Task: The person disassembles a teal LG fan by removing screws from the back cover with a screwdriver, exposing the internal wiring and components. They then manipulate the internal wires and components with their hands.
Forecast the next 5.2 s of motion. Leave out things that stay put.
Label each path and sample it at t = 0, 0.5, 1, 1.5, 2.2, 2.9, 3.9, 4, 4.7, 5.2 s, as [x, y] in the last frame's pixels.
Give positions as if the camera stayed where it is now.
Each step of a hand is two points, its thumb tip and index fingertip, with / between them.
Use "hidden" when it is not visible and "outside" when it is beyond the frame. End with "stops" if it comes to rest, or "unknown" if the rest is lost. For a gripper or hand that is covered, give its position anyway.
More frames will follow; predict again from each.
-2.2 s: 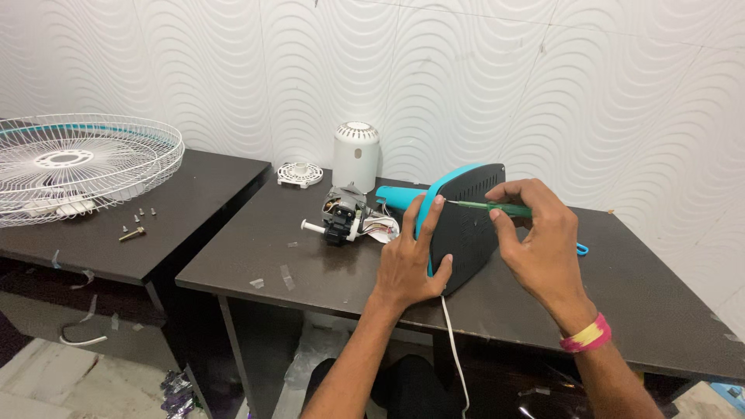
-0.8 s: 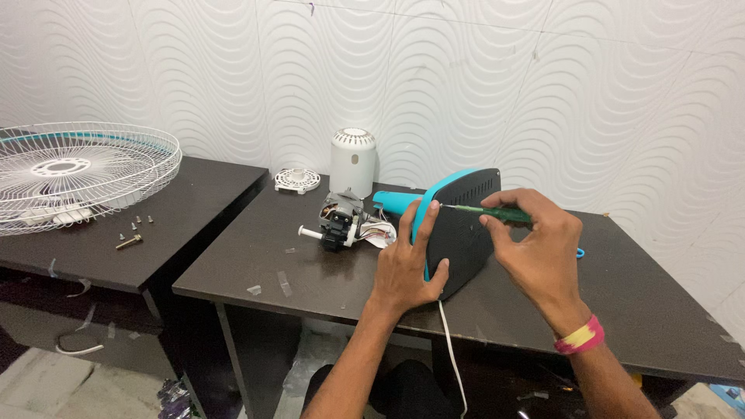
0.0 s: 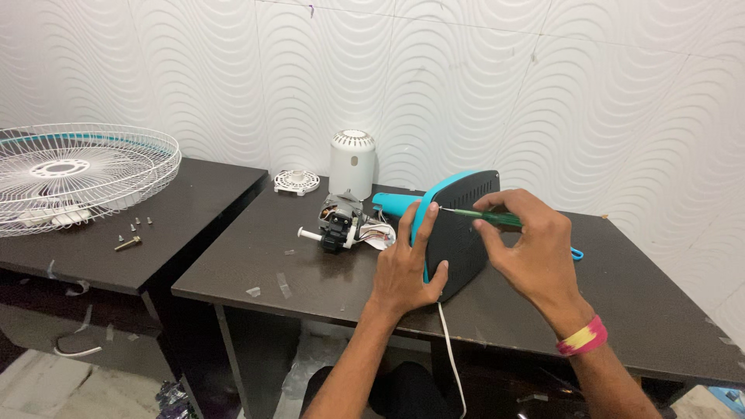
green-handled screwdriver: [484, 215] [480, 219] [470, 209] [446, 213] [570, 208] [564, 259] [572, 248] [569, 250] [464, 284] [465, 288]
small silver screw: [441, 208] [440, 207] [441, 208] hidden hidden hidden [560, 263] stops
left hand: [443, 265]/[430, 203] [442, 264]/[430, 204] [443, 264]/[430, 204] [443, 264]/[429, 205] [444, 265]/[431, 206] [445, 263]/[432, 203] [445, 253]/[411, 198] [442, 251]/[410, 201] [429, 234]/[417, 246] [430, 233]/[413, 253]
right hand: [477, 219]/[480, 204] [484, 219]/[482, 212] [444, 213]/[447, 214] [436, 209]/[446, 208] [546, 211]/[543, 215] [565, 266]/[560, 254] [589, 247]/[583, 253] [584, 249]/[580, 252] [472, 291]/[472, 287] [466, 289]/[465, 286]

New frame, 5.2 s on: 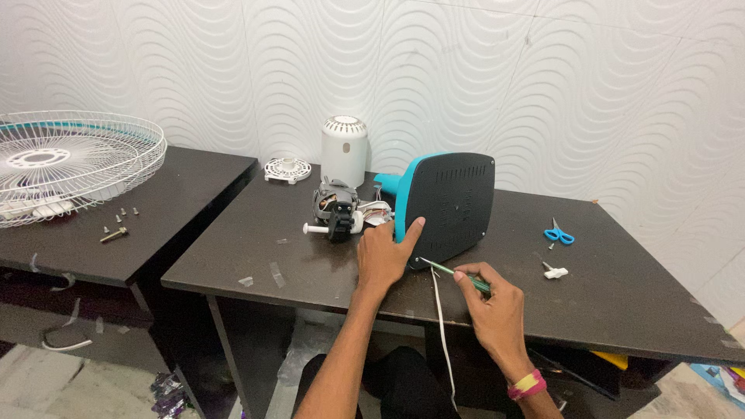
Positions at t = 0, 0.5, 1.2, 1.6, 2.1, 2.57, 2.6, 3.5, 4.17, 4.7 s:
green-handled screwdriver: [458, 275] [457, 277] [444, 265] [448, 273] stops
right hand: [458, 275]/[458, 273] [455, 277]/[455, 275] [444, 267]/[446, 261] [446, 275]/[449, 256] [449, 274]/[446, 265] [449, 274]/[448, 270] [449, 275]/[447, 270] [455, 264]/[456, 263] [447, 271]/[449, 269] [438, 272]/[448, 266]

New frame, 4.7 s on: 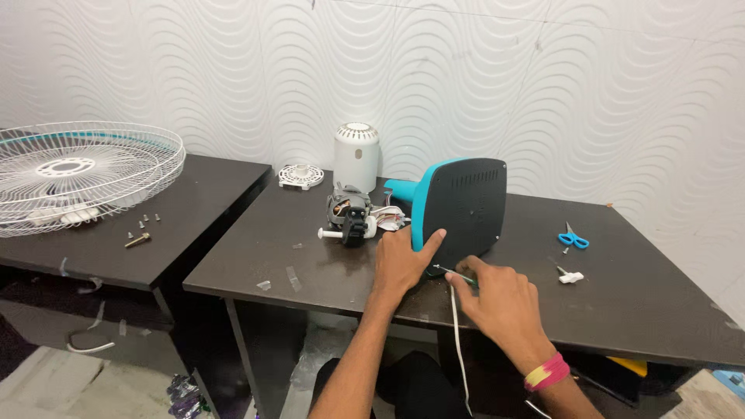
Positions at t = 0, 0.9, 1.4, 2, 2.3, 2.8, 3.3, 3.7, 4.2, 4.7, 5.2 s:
teal fan body with black base cover: [441, 215] [441, 214] [442, 216] [437, 213] [423, 206] stops
green-handled screwdriver: [461, 276] [460, 269] [467, 263] [588, 264] [586, 261] [585, 263] [596, 259] stops
small silver screw: [436, 267] [437, 266] [449, 267] hidden hidden hidden [577, 255] stops
left hand: [443, 232]/[425, 238] [443, 233]/[425, 243] [443, 234]/[426, 244] [433, 224]/[403, 226] [405, 211]/[384, 218] stops
right hand: [454, 276]/[463, 270] [447, 268]/[455, 265] [452, 266]/[456, 260] [568, 262]/[579, 258] [576, 262]/[578, 251] [574, 262]/[578, 256] [590, 261]/[590, 255] [566, 259]/[580, 259] [576, 259]/[582, 256] [586, 259]/[579, 254] [575, 254]/[579, 251]

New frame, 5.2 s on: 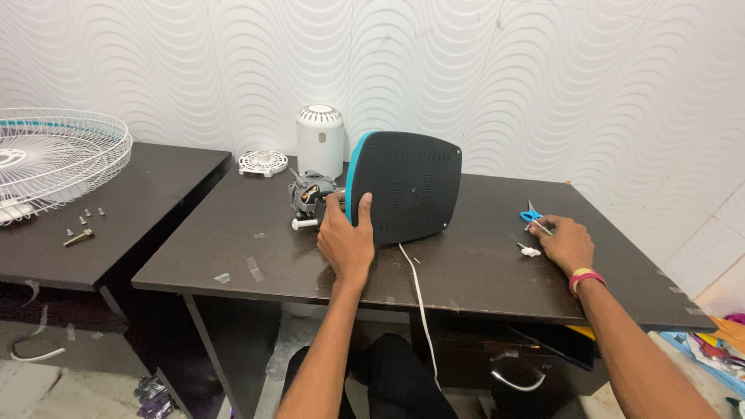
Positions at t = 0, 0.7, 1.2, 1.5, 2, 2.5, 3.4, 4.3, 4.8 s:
green-handled screwdriver: [547, 232] [567, 218] [504, 235] [474, 235] [470, 236] [467, 234] [460, 228] stops
left hand: [367, 194]/[347, 204] [372, 198]/[351, 200] [376, 203]/[347, 197] [381, 204]/[348, 196] [381, 205]/[351, 196] [394, 215]/[360, 197] stops
right hand: [531, 229]/[535, 225] [561, 225]/[567, 212] [507, 232]/[500, 226] [466, 233]/[466, 229] [461, 235]/[461, 228] [461, 232]/[462, 229] [453, 224]/[463, 228] stops

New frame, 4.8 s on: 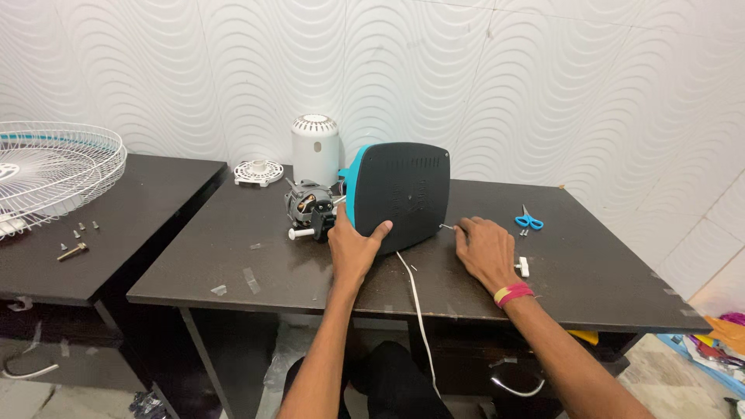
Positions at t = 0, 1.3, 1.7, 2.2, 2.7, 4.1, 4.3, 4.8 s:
green-handled screwdriver: [458, 229] [466, 233] [470, 229] [470, 237] stops

